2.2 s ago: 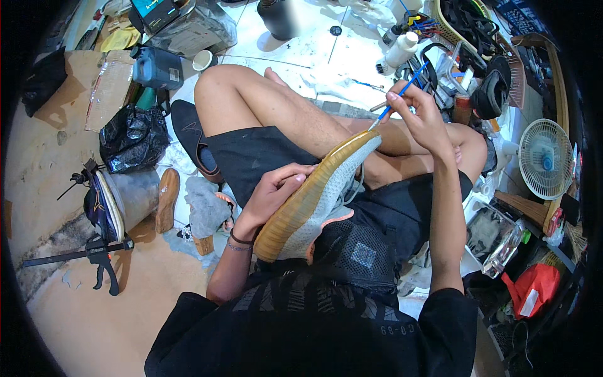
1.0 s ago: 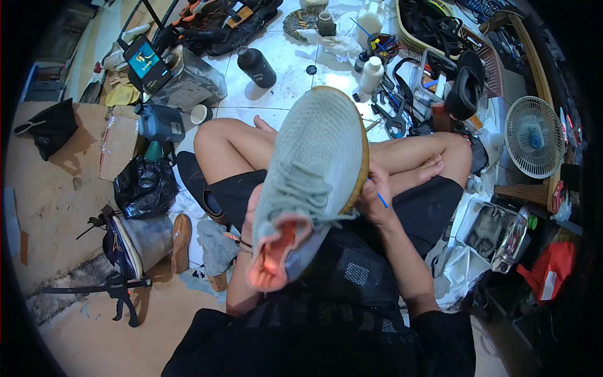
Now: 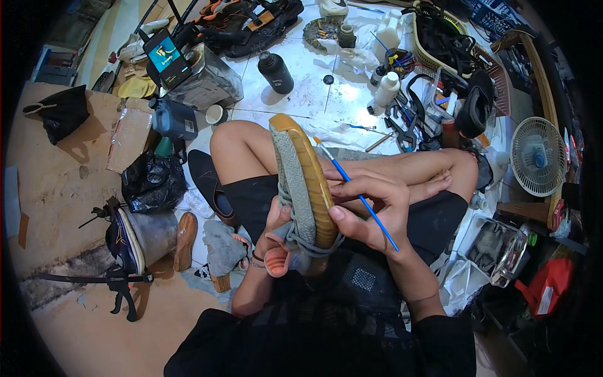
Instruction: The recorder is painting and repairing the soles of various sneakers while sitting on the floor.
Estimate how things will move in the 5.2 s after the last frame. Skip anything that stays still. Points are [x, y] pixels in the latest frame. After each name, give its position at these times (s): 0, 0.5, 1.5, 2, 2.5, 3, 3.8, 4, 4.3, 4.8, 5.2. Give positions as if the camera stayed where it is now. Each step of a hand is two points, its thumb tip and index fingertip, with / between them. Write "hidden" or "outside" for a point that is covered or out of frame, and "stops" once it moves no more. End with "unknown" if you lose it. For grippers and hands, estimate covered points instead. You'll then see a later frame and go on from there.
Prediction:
grey knit sneaker with gum sole: [301, 193] [304, 182] [317, 185] [308, 176] [301, 195] [289, 204] [354, 223] [349, 228] [357, 228] stops
blue-handled paintbrush: [355, 191] [357, 179] [350, 178] [390, 181] [417, 240] [380, 201] [393, 202] stops
left hand: [288, 203]/[312, 186] [291, 190]/[312, 171] [295, 216]/[247, 138] [253, 205]/[227, 172] [184, 204]/[179, 185] [164, 199]/[167, 187] [300, 211]/[315, 213] [358, 214]/[367, 198] [367, 206]/[372, 199] [364, 200]/[366, 199] [368, 217]/[376, 197]
right hand: [331, 210]/[333, 194] [331, 194]/[336, 170] [332, 207]/[338, 171] [359, 207]/[370, 162] [393, 273]/[404, 245] [350, 249]/[360, 203] [382, 224]/[386, 200] [382, 229]/[386, 210] [379, 228]/[384, 207] stops

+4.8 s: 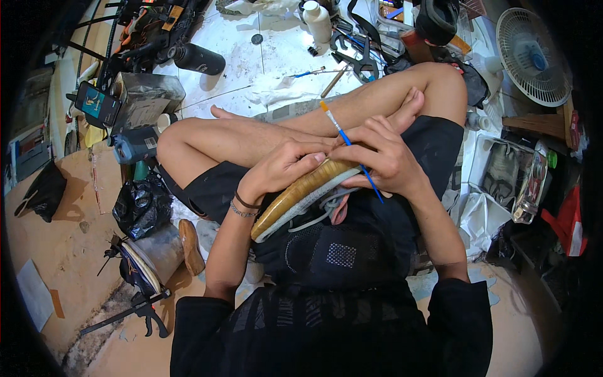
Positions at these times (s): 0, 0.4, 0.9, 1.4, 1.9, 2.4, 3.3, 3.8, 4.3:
grey knit sneaker with gum sole: [306, 198] [308, 202] [301, 193] [256, 179] [242, 190] [182, 207] [175, 215] stops
grey knit sneaker with gum sole: hidden hidden hidden hidden hidden hidden [242, 246] [197, 251] [148, 316]
blue-handled paintbrush: [351, 149] [353, 153] [382, 144] [310, 95] [260, 106] [381, 119] [402, 98] [422, 107] [178, 253]
left hand: [321, 157]/[329, 153] [330, 176]/[340, 148] [248, 234]/[287, 151] [206, 189]/[258, 123] [221, 187]/[259, 135] [152, 243]/[150, 210] [226, 225]/[222, 208] [180, 262]/[180, 251] [131, 308]/[114, 301]
right hand: [346, 185]/[339, 153] [353, 188]/[340, 156] [344, 230]/[349, 152] [267, 173]/[258, 100] [252, 147]/[199, 131] [348, 90]/[333, 74] [381, 89]/[380, 88] [411, 85]/[392, 81] [209, 298]/[154, 229]

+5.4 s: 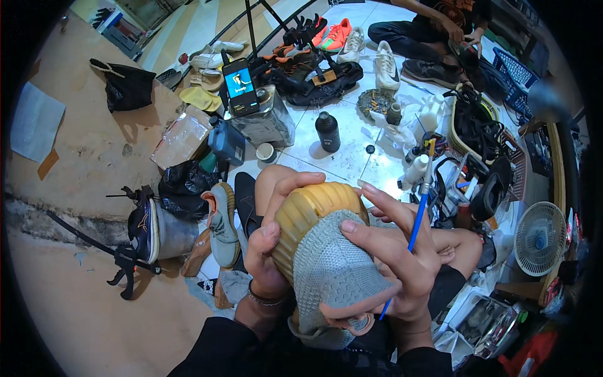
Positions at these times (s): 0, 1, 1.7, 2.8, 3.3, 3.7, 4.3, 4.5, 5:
grey knit sneaker with gum sole: [330, 264] [333, 270] [341, 281] [401, 288] [403, 287] [396, 294] [319, 243] [323, 231] [324, 217]
blue-handled paintbrush: [416, 226] [429, 217] [432, 218] [463, 220] [465, 215] [476, 226] [469, 98] [424, 89] [399, 101]
left hand: [263, 229]/[314, 173] [256, 249]/[313, 183] [294, 280]/[324, 199] [385, 305]/[404, 220] [385, 288]/[394, 222] [369, 311]/[397, 247] [307, 192]/[324, 183] [314, 191]/[333, 184] [316, 189]/[334, 184]
right hand: [340, 277]/[351, 225] [349, 267]/[347, 249] [347, 299]/[355, 239] [385, 271]/[417, 233] [404, 289]/[412, 227] [410, 307]/[410, 242] [469, 98]/[462, 94] [423, 82]/[422, 91] [396, 103]/[400, 105]

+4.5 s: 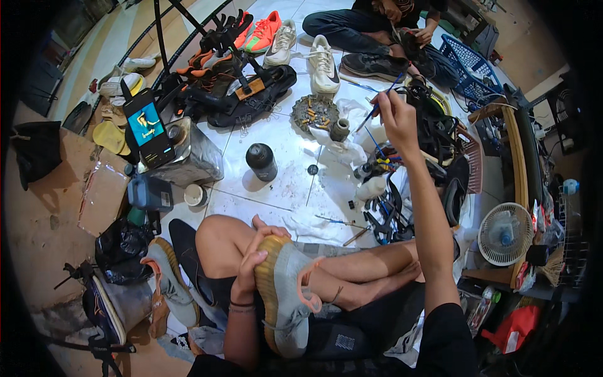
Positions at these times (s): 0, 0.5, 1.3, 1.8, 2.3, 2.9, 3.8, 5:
grey knit sneaker with gum sole: [285, 296] [282, 282] [286, 284] [285, 288] [319, 335] [378, 340] [373, 350] [369, 347]
blue-handled paintbrush: [382, 102] [345, 112] [381, 116] [412, 116] [413, 338] [434, 368] [406, 360] [401, 368]
left hand: [263, 254]/[282, 236] [264, 252]/[283, 234] [266, 253]/[284, 234] [265, 252]/[281, 231] [313, 351]/[293, 300] [373, 358]/[366, 342] [379, 353]/[342, 375] [380, 353]/outside
right hand: [381, 94]/[377, 103] [342, 115]/[346, 116] [391, 109]/[381, 113] [421, 117]/[412, 115] [423, 347]/[430, 322] outside/[433, 361] [381, 368]/[402, 361] [368, 374]/[402, 376]

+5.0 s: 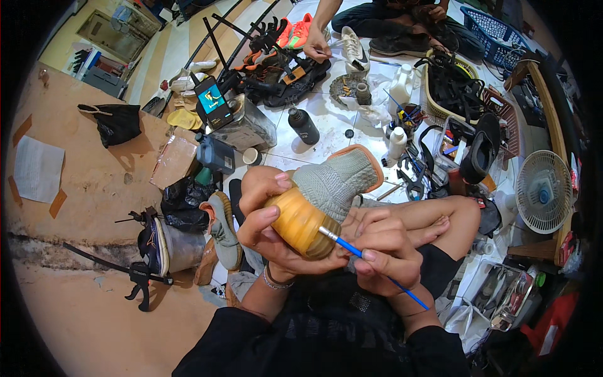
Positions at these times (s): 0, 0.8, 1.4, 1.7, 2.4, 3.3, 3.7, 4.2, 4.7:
grey knit sneaker with gum sole: [320, 200] [327, 199] [322, 204] [321, 208] [311, 271] [329, 297] [336, 293] [342, 285] [337, 261]
blue-handled paintbrush: [369, 262] [387, 261] [374, 235] [372, 240] [433, 197] [402, 235] [417, 235] [424, 233] [422, 191]
left hand: [355, 246]/[270, 212] [360, 244]/[291, 213] [346, 242]/[275, 209] [346, 246]/[275, 211] [262, 270]/[255, 218] [267, 266]/[298, 227] [261, 274]/[303, 228] [267, 278]/[308, 220] [265, 249]/[308, 189]
right hand: [338, 267]/[361, 259] [364, 257]/[378, 248] [371, 247]/[379, 230] [371, 252]/[379, 234] [455, 201]/[446, 197] [412, 243]/[403, 225] [412, 234]/[405, 223] [411, 247]/[408, 222] [436, 178]/[423, 180]

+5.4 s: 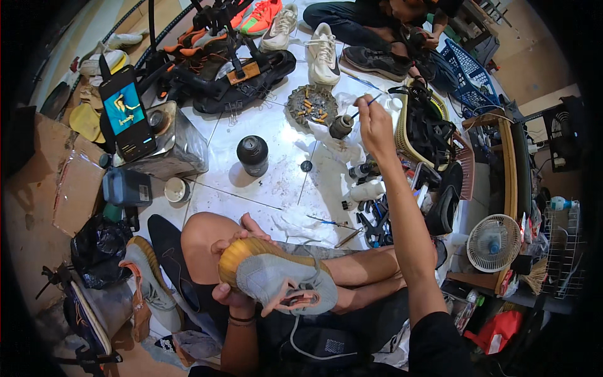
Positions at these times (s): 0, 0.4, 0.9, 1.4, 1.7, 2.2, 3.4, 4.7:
grey knit sneaker with gum sole: [278, 278] [277, 276] [282, 279] [280, 293] [282, 304] [283, 305] [281, 306] [278, 315]
blue-handled paintbrush: [363, 107] [385, 109] [390, 118] [416, 139] [352, 262] [347, 268] [343, 294] [325, 273]
left hand: [224, 288]/[227, 243] [227, 285]/[233, 245] [233, 284]/[238, 242] [234, 275]/[249, 248] [239, 282]/[259, 260] [240, 282]/[258, 257] [241, 283]/[261, 261] [247, 285]/[267, 277]
right hand: [359, 104]/[359, 108] [392, 98]/[378, 105] [398, 111]/[384, 116] [428, 143]/[416, 137] [344, 264]/[350, 255] [330, 269]/[336, 266] [316, 295]/[323, 289] [319, 276]/[318, 273]

